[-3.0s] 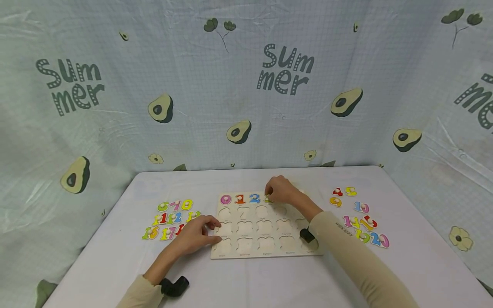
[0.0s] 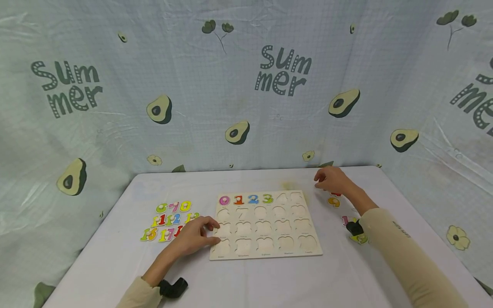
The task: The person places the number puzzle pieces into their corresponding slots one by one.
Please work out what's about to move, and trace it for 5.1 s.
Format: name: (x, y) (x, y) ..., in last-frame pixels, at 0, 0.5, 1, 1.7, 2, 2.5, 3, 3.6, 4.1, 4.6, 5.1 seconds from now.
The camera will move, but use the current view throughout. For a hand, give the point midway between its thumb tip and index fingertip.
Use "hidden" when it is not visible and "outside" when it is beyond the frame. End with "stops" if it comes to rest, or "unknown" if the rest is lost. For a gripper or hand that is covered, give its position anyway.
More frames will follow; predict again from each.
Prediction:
red number 4 puzzle piece: (336, 194) (336, 194) (335, 192) (335, 192) (333, 188) (326, 186) (316, 185) (307, 188) (300, 191) (292, 194) (287, 196)
right hand: (312, 183) (325, 187) (329, 191) (330, 192) (329, 189) (322, 186) (313, 184) (304, 188) (296, 191) (288, 194) (284, 195)

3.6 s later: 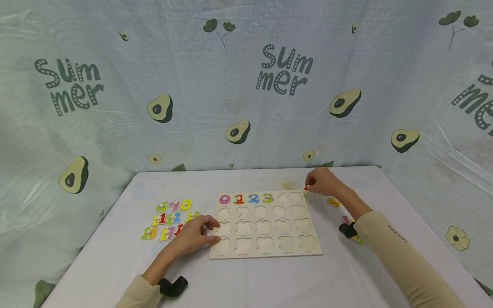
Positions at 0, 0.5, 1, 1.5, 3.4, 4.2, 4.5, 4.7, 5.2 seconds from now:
red number 4 puzzle piece: (307, 187) (300, 191) (293, 193) (287, 196) (281, 197) stops
right hand: (304, 188) (297, 190) (289, 193) (284, 195) (277, 197) (278, 196) (282, 191) (290, 188) (316, 182)

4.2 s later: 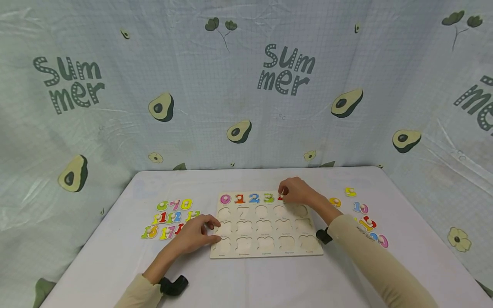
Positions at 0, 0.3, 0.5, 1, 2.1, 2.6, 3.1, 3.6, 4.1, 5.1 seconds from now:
yellow number 5 puzzle piece: (350, 192) (350, 192) (350, 192) hidden (351, 191) (352, 192) (350, 191) (348, 189) (336, 184) (317, 185)
right hand: (279, 196) (283, 191) (291, 188) (318, 182) (345, 187) (346, 189) (346, 190) (344, 188) (333, 183) (313, 184)

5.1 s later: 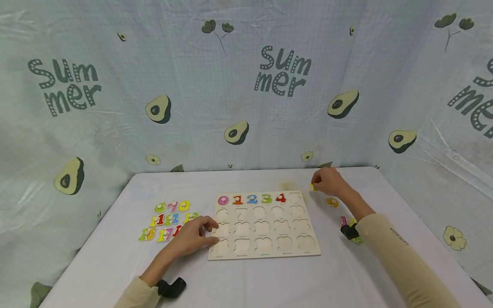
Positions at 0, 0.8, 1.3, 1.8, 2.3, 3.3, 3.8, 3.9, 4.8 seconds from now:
yellow number 5 puzzle piece: (313, 187) (299, 194) (295, 197) stops
right hand: (310, 185) (296, 191) (292, 194) (291, 195) (290, 196) (294, 197) (303, 211) (305, 214) (305, 229)

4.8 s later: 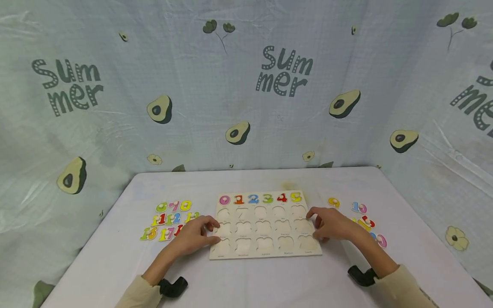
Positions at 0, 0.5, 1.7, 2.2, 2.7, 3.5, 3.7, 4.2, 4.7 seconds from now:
green number 6 puzzle piece: (162, 207) (162, 207) (162, 207) (163, 207) (163, 206) (174, 195) (181, 193) (203, 195) (219, 206)
left hand: (216, 234) (213, 226) (164, 206) (161, 207) (160, 207) (169, 196) (177, 194) (199, 199) (214, 205)

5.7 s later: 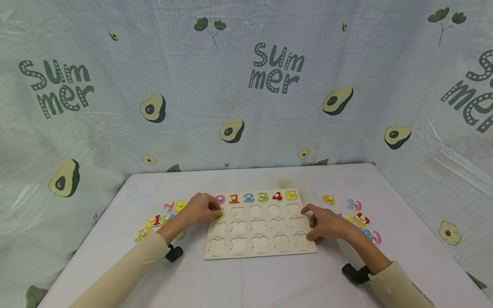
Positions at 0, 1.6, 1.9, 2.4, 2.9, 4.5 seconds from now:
left hand: (217, 213) (218, 214) (216, 213) (218, 212) (200, 197) (169, 205)

